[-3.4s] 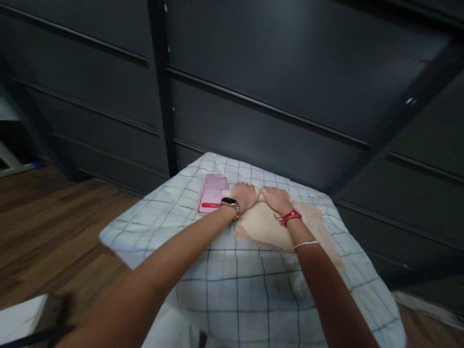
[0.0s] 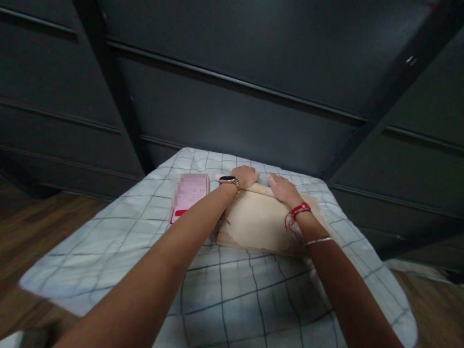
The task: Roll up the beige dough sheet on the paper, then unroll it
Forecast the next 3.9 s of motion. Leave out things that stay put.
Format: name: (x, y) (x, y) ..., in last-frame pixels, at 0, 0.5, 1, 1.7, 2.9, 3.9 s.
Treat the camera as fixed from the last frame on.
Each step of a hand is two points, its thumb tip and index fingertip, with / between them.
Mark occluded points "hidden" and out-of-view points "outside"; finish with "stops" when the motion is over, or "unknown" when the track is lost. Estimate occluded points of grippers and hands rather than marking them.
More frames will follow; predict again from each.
wooden rolling pin: (259, 189) (260, 186) (260, 192) (258, 203) (258, 182) (258, 206)
left hand: (257, 174)/(252, 177) (257, 168)/(252, 171) (257, 185)/(250, 189) (254, 203)/(252, 195) (253, 167)/(248, 169) (251, 212)/(251, 203)
right hand: (269, 178)/(268, 176) (269, 175)/(267, 176) (267, 190)/(267, 189) (263, 209)/(267, 196) unknown

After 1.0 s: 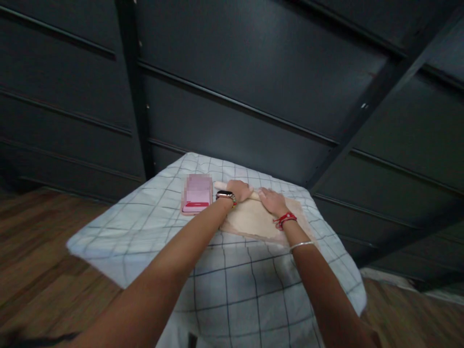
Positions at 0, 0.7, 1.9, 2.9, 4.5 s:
wooden rolling pin: (254, 194) (252, 202) (251, 187) (252, 204) (243, 192)
left hand: (251, 188)/(245, 192) (249, 201)/(247, 196) (248, 174)/(244, 175) (246, 208)/(246, 202) unknown
right hand: (260, 192)/(259, 193) (256, 207)/(259, 197) unknown

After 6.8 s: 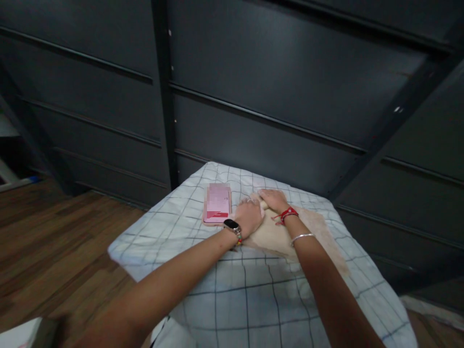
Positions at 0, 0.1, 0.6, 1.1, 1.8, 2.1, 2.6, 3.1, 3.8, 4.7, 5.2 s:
wooden rolling pin: (262, 206) (264, 208) (271, 220) (268, 211) (256, 201) (261, 205) (268, 215) (273, 222) (261, 209) (265, 207) (283, 227)
left hand: (261, 209)/(257, 207) (263, 215)/(259, 207) (274, 240)/(272, 218) (273, 219)/(265, 203) (264, 198)/(249, 199) (266, 209)/(258, 201) (266, 232)/(261, 214) (269, 237)/(262, 222) (261, 205)/(250, 205) (265, 207)/(257, 208) (276, 244)/(277, 225)
right hand: (262, 196)/(259, 195) (265, 198)/(262, 197) (279, 212)/(276, 209) (268, 200)/(264, 199) unknown

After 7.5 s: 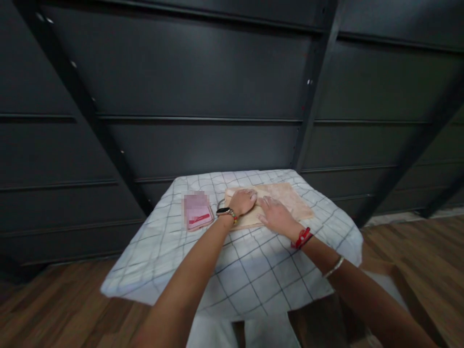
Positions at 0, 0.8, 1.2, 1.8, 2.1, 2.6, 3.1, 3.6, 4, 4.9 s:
wooden rolling pin: (258, 202) (262, 191) (263, 192) (257, 201) (255, 201) (258, 193) (262, 190) (259, 193) (251, 199) (257, 190)
left hand: (256, 197)/(256, 197) (260, 177)/(258, 182) (260, 175)/(258, 180) (253, 194)/(250, 195) (251, 198)/(250, 199) (254, 183)/(251, 188) (259, 173)/(256, 177) (254, 184)/(251, 187) (246, 196)/(248, 195) (255, 179)/(253, 184)
right hand: (259, 215)/(259, 201) (263, 188)/(262, 189) (263, 185)/(264, 189) (258, 208)/(257, 197) (257, 213)/(254, 200) (257, 192)/(259, 184) (261, 182)/(262, 179) (257, 192)/(258, 188) (252, 210)/(252, 198) (258, 185)/(258, 183)

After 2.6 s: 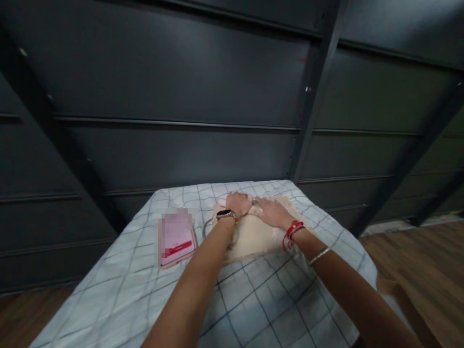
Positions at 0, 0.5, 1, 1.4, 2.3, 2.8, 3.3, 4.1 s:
wooden rolling pin: (254, 210) (258, 205) (254, 210) (245, 219) (253, 206) (255, 205) (245, 215) (253, 213)
left hand: (249, 198)/(246, 203) (254, 186)/(251, 190) (249, 199)/(246, 203) (239, 216)/(242, 213) (250, 193)/(248, 198) (253, 191)/(252, 194) (240, 207)/(240, 207) (248, 199)/(246, 202)
right hand: (253, 210)/(254, 199) (257, 196)/(258, 192) (253, 210)/(253, 204) (246, 235)/(247, 218) (253, 201)/(253, 198) (257, 197)/(257, 197) (245, 224)/(247, 212) (250, 221)/(252, 204)

